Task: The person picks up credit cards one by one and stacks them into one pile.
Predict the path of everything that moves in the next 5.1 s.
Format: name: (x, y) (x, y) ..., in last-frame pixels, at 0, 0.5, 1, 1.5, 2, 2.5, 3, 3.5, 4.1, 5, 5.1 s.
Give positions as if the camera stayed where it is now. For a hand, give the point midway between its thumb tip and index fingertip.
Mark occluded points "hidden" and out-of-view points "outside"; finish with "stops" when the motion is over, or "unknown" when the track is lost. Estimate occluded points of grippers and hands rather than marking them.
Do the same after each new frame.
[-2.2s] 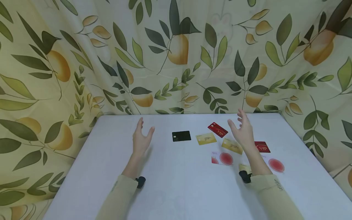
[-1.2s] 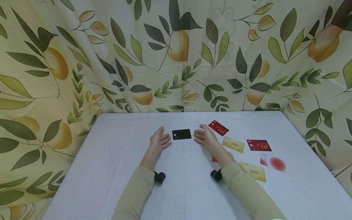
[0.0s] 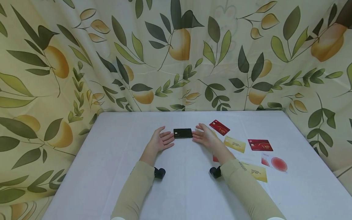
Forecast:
black credit card: (183, 133) (183, 133) (183, 135) (182, 136) (181, 139) (180, 146) (181, 151) stops
left hand: (174, 129) (175, 129) (176, 130) (179, 134) (179, 139) (178, 146) (179, 151) stops
right hand: (204, 125) (204, 125) (202, 128) (199, 133) (197, 138) (196, 145) (197, 151) stops

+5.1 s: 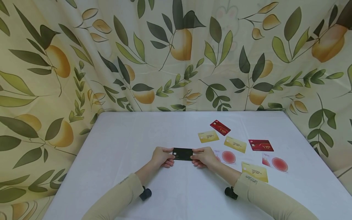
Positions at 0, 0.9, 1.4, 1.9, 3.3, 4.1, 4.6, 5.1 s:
left hand: (181, 153) (180, 152) (183, 147) (196, 137) (202, 132) stops
right hand: (197, 153) (198, 152) (213, 139) (226, 131) (227, 130) (228, 128) (226, 131) (225, 133)

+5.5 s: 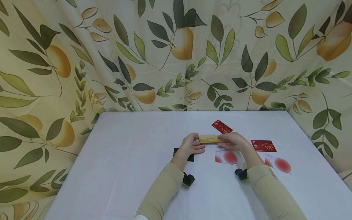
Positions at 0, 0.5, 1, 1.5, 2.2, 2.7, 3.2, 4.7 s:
gold VIP card: (209, 139) (209, 138) (204, 139) (198, 144) (186, 151) (184, 153) stops
left hand: (205, 135) (205, 136) (202, 137) (194, 142) (183, 150) (181, 151) stops
right hand: (225, 136) (224, 136) (221, 137) (214, 143) (202, 150) (199, 153) stops

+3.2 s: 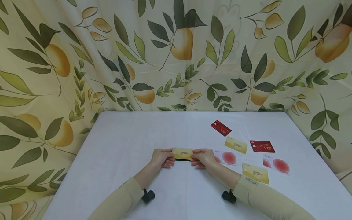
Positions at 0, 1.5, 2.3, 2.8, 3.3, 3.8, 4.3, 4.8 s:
left hand: (180, 152) (179, 152) (179, 150) (190, 149) (204, 148) (213, 150) (218, 152) (218, 153)
right hand: (197, 152) (197, 153) (204, 146) (226, 142) (246, 145) (251, 150) (249, 153) (249, 153)

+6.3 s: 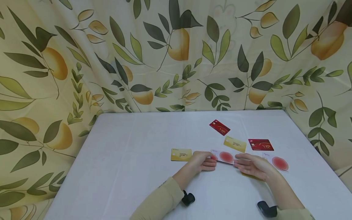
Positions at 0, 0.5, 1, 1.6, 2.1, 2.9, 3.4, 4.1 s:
white card with red circle: (223, 156) (222, 156) (218, 152) (207, 147) (192, 148) (182, 151) stops
left hand: (220, 155) (219, 155) (215, 151) (204, 146) (189, 148) (180, 152) stops
right hand: (243, 152) (239, 154) (235, 151) (224, 146) (210, 146) (197, 150) stops

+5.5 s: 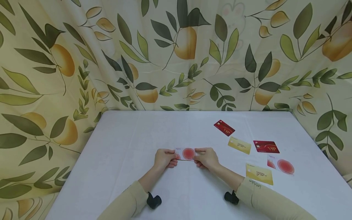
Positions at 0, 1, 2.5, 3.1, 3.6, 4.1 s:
left hand: (183, 154) (181, 152) (235, 163) (251, 170) (255, 171) (254, 170)
right hand: (200, 153) (205, 149) (278, 158) (288, 169) (285, 168) (288, 168)

